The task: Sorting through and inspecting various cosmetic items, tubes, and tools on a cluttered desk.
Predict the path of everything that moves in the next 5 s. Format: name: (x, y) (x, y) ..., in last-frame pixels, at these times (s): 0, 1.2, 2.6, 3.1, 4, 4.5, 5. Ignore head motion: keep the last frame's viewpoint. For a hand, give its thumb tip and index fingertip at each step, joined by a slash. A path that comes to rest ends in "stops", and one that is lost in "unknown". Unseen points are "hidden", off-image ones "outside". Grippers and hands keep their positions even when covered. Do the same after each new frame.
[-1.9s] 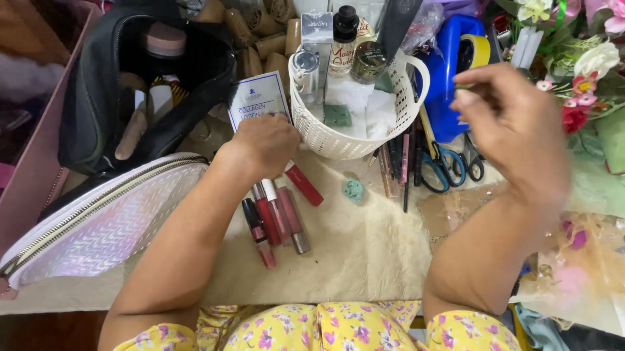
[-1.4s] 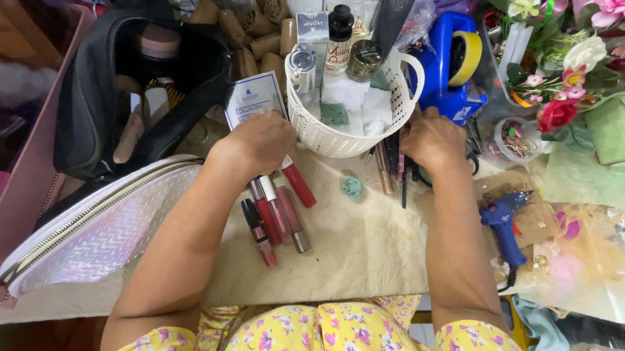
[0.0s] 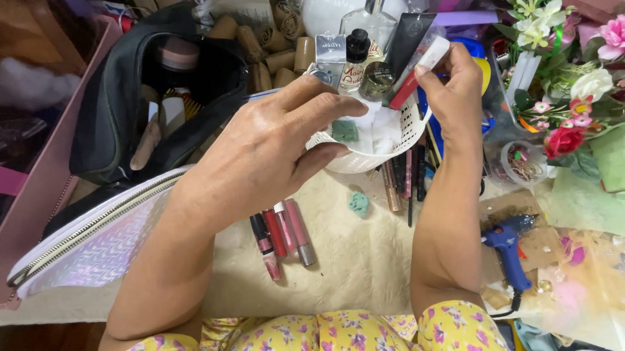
red lipstick tube with white cap: (418, 74) (417, 69) (420, 68) (447, 65) (355, 231) (352, 222) (410, 166)
pink lip gloss with clear silver cap: hidden hidden hidden (298, 155) (300, 178) (301, 193) (347, 221)
bunch of lip gloss tubes: (282, 234) (282, 234) (282, 234) (283, 232) (310, 213) stops
left hand: (341, 140)/(359, 111) (334, 140)/(348, 107) (322, 142)/(327, 108) (314, 278)/(308, 226) (304, 175)/(300, 163) (305, 217)/(294, 216) (336, 261)/(342, 252)
right hand: (419, 68)/(423, 59) (418, 63)/(416, 53) (419, 59)/(420, 54) (455, 55)/(456, 42) (355, 228)/(351, 220) (356, 218)/(363, 197) (415, 171)/(413, 151)

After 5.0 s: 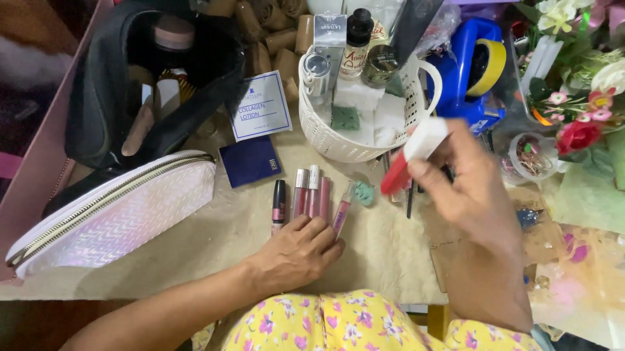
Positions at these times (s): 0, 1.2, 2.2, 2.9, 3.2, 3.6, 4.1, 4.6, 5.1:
red lipstick tube with white cap: (412, 156) (332, 87) (395, 49) (429, 50) (428, 48) (428, 48) (411, 98) (294, 173) (318, 198)
left hand: (330, 250)/(337, 241) (331, 65)/(341, 49) (335, 67)/(343, 27) (324, 72)/(334, 35) (325, 77)/(335, 40) (328, 81)/(335, 43) (336, 94)/(347, 55) (317, 95)/(321, 53) (304, 92)/(312, 46)
right hand: (413, 165)/(413, 144) (345, 97)/(346, 69) (390, 73)/(395, 58) (430, 58)/(441, 49) (430, 55)/(437, 45) (431, 53)/(436, 42) (411, 124)/(418, 95) (305, 186)/(294, 154) (381, 186)/(355, 192)

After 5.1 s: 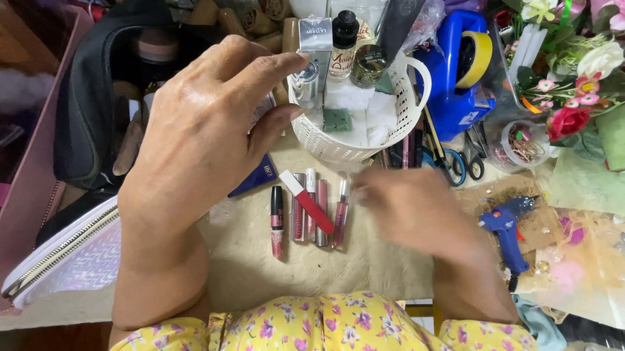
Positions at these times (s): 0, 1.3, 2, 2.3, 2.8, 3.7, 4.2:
white plastic basket of cosmetics: (357, 107) (351, 103) (352, 106) (350, 102) (352, 101) (349, 87) (349, 87)
brown paper roll: hidden hidden hidden hidden (435, 94) (379, 165) (349, 172)
left hand: (294, 102)/(297, 56) (305, 141)/(310, 140) (304, 150)/(306, 143) (309, 147)/(309, 140) (309, 139)/(320, 146) (357, 168)/(348, 125) (341, 189)/(324, 164)
right hand: (378, 188)/(352, 195) (414, 123)/(410, 119) (371, 123)/(393, 93) (388, 133)/(406, 122) (423, 108)/(425, 70) (389, 188)/(381, 126) (355, 191)/(352, 147)

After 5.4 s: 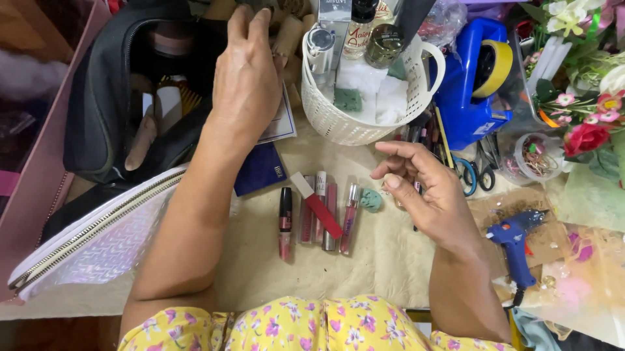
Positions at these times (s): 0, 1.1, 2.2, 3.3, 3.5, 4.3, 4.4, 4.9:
bunch of makeup pencils and brushes: (418, 137) (418, 137) (391, 172) (379, 180) stops
yellow utility knife: (444, 139) (444, 139) (435, 124) hidden hidden (421, 171) stops
left hand: (276, 58)/(263, 10) (384, 213)/(380, 186) (378, 206)/(387, 160) (368, 262)/(386, 212) (367, 257)/(384, 212) (366, 242)/(387, 215) stops
right hand: (387, 178)/(379, 148) (437, 170)/(433, 159) (431, 159)/(425, 144) (404, 134)/(406, 121) (404, 143)/(401, 143) (408, 144)/(419, 156) (408, 144)/(415, 156) (410, 138)/(415, 160)

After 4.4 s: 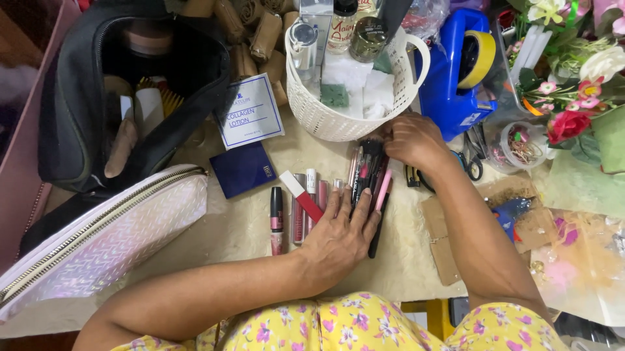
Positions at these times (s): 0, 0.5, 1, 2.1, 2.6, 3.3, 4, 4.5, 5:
long thin gray brush: hidden hidden hidden (428, 75) (433, 92) (463, 81) (444, 32) (434, 31) (430, 32)
bunch of makeup pencils and brushes: (369, 180) (369, 180) (369, 182) (369, 202) stops
left hand: (362, 238)/(380, 210) (362, 240)/(380, 213) (379, 250)/(384, 205) (378, 133)/(367, 130) (383, 142)/(371, 148) (385, 144)/(360, 156) (363, 150)/(359, 126) (360, 155)/(353, 128) (359, 154)/(346, 135)
right hand: (397, 139)/(405, 151) (399, 133)/(405, 155) (397, 128)/(404, 128) (538, 79)/(530, 48) (441, 82)/(433, 82) (477, 71)/(468, 70) (460, 14)/(451, 24) (447, 17)/(439, 21) (438, 22)/(429, 26)

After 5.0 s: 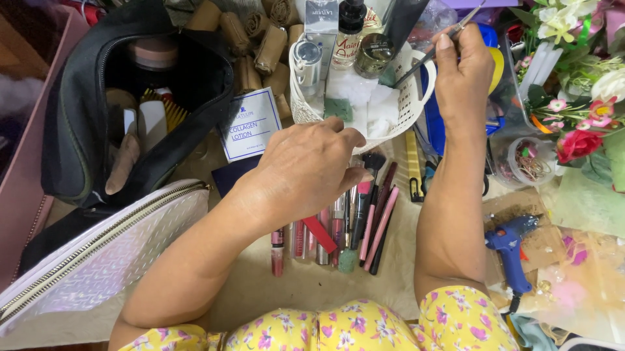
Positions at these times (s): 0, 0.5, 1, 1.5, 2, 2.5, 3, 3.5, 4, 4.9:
long thin gray brush: (436, 47) (434, 48) (426, 57) (426, 62) (423, 64) (423, 63) (419, 65) (415, 69) (414, 72) (414, 77)
left hand: (362, 170)/(350, 150) (363, 170)/(351, 149) (368, 190)/(358, 179) (354, 195)/(365, 203) (359, 183)/(373, 182) (359, 189)/(369, 190) (360, 189)/(370, 185) (361, 187)/(370, 183) (341, 165)/(364, 169) (342, 185)/(360, 165)
right hand: (445, 37)/(437, 41) (442, 40)/(433, 45) (440, 41)/(430, 49) (444, 55)/(444, 40) (427, 65)/(428, 47) (438, 49)/(432, 57) (436, 46)/(430, 53) (434, 47)/(425, 53) (429, 50)/(430, 52) (462, 57)/(472, 74)

